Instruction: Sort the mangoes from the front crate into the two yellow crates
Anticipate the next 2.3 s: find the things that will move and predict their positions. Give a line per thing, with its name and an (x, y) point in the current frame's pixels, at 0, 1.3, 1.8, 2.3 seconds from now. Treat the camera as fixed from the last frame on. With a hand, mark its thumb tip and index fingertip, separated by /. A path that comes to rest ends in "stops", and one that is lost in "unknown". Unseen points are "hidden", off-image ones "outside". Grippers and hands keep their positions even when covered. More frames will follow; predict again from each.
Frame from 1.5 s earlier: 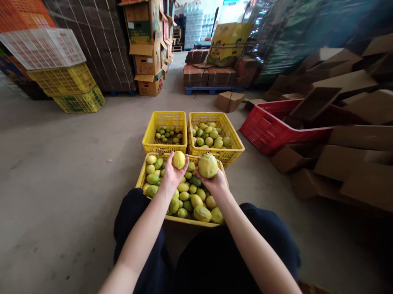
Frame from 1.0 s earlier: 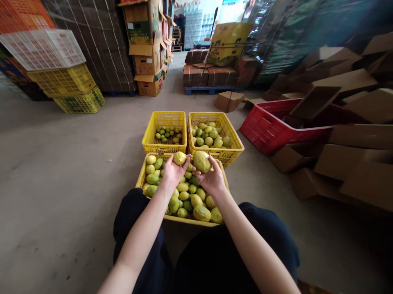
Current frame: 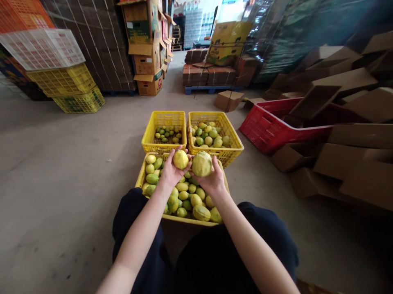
large yellow-green mango: (202, 164) (219, 165) (192, 184) (186, 175)
left hand: (175, 150)/(181, 145) (179, 167)/(178, 176) (174, 179)/(170, 180) (164, 181)/(160, 177)
right hand: (210, 153)/(200, 155) (221, 150)/(217, 153) (193, 172)/(189, 175) (193, 166)/(193, 169)

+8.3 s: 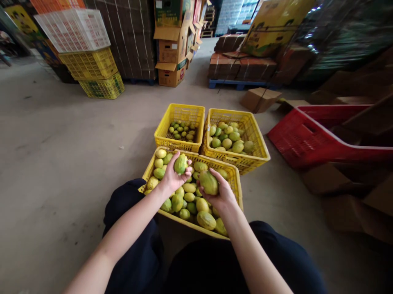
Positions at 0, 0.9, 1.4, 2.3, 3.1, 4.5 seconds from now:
large yellow-green mango: (209, 183) (207, 182) (207, 183) (205, 178) (200, 179) (197, 177)
small light green mango: (181, 165) (182, 163) (175, 169) (181, 166) (184, 163) (169, 174)
left hand: (182, 153)/(186, 157) (179, 155)/(183, 154) (177, 152)/(177, 158) (178, 159)/(180, 160) (182, 156)/(183, 160) (168, 165)/(172, 165)
right hand: (207, 170)/(206, 172) (207, 171)/(206, 171) (206, 171)/(204, 172) (209, 171)/(202, 169) (203, 171)/(203, 171) (189, 173)/(196, 167)

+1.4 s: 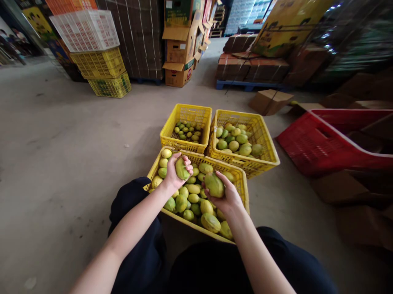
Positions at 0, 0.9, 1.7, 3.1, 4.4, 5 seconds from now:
large yellow-green mango: (214, 185) (212, 180) (207, 181) (205, 178) (204, 181) (206, 182)
small light green mango: (182, 169) (187, 167) (191, 164) (175, 174) (184, 169) (184, 167)
left hand: (184, 153)/(184, 158) (185, 160)/(187, 161) (189, 157)/(190, 161) (175, 165)/(179, 166) (182, 161)/(190, 158) (180, 162)/(189, 160)
right hand: (213, 173)/(212, 174) (216, 173)/(209, 170) (210, 173)/(210, 172) (197, 174)/(203, 169) (192, 180)/(197, 171) (206, 169)/(206, 170)

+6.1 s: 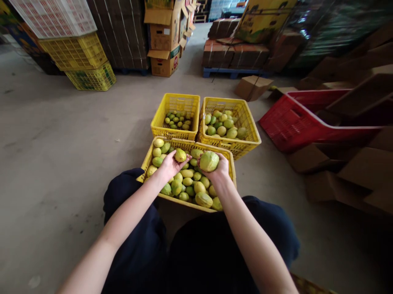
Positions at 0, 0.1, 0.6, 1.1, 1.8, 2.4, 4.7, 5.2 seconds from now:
large yellow-green mango: (209, 161) (208, 162) (207, 163) (203, 161) (203, 155) (204, 156) (194, 173) hidden
left hand: (176, 151)/(183, 149) (177, 151)/(184, 150) (180, 151)/(186, 149) (177, 144)/(183, 142) (177, 147)/(185, 139) (177, 142)/(183, 140) (165, 147)/(167, 148) (166, 149)/(168, 150)
right hand: (213, 150)/(208, 151) (211, 150)/(207, 151) (209, 153)/(205, 150) (205, 146)/(201, 147) (210, 150)/(206, 146) (209, 145)/(204, 145) (194, 163)/(190, 163) (231, 151)/(228, 148)

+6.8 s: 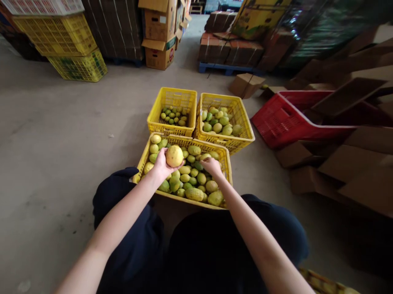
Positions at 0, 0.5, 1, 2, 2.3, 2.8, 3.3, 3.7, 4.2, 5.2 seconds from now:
round yellow mango: (174, 156) (156, 138) (161, 139) (187, 139) (180, 140) (184, 136) (183, 140) (184, 141) (182, 142) (185, 138)
dark green mango: (198, 166) (194, 159) (190, 151) (202, 146) (197, 149) (206, 141) (201, 143) stops
left hand: (168, 147)/(173, 148) (158, 137)/(163, 136) (158, 136)/(173, 138) (171, 127)/(182, 135) (167, 131)/(176, 134) (171, 131)/(181, 130) (173, 130)/(180, 132) (174, 129)/(182, 131) (174, 135)/(181, 130) (175, 133)/(184, 134)

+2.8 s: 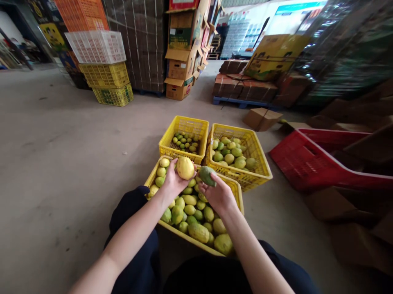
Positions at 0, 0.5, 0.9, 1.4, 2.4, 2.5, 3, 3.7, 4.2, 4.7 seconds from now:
round yellow mango: (185, 168) (183, 173) (182, 175) (183, 174) (187, 169) (188, 169) (190, 170) (185, 174) (193, 189) (197, 186)
dark green mango: (207, 176) (201, 177) (201, 179) (202, 177) (203, 177) (204, 178) (205, 177) (205, 180) (193, 174) (186, 172)
left hand: (178, 158)/(187, 158) (179, 158)/(184, 161) (179, 158)/(186, 161) (179, 163)/(187, 159) (181, 161)/(189, 163) (183, 160)/(189, 162) (186, 161)/(187, 163) (181, 161)/(190, 160) (191, 167)/(197, 163) (183, 162)/(187, 166)
right hand: (208, 171)/(205, 172) (193, 184)/(203, 170) (194, 187)/(201, 170) (194, 182)/(203, 172) (203, 172)/(203, 176) (203, 172)/(203, 176) (205, 172)/(205, 174) (207, 171)/(203, 171) (180, 198)/(192, 169) (186, 194)/(192, 174)

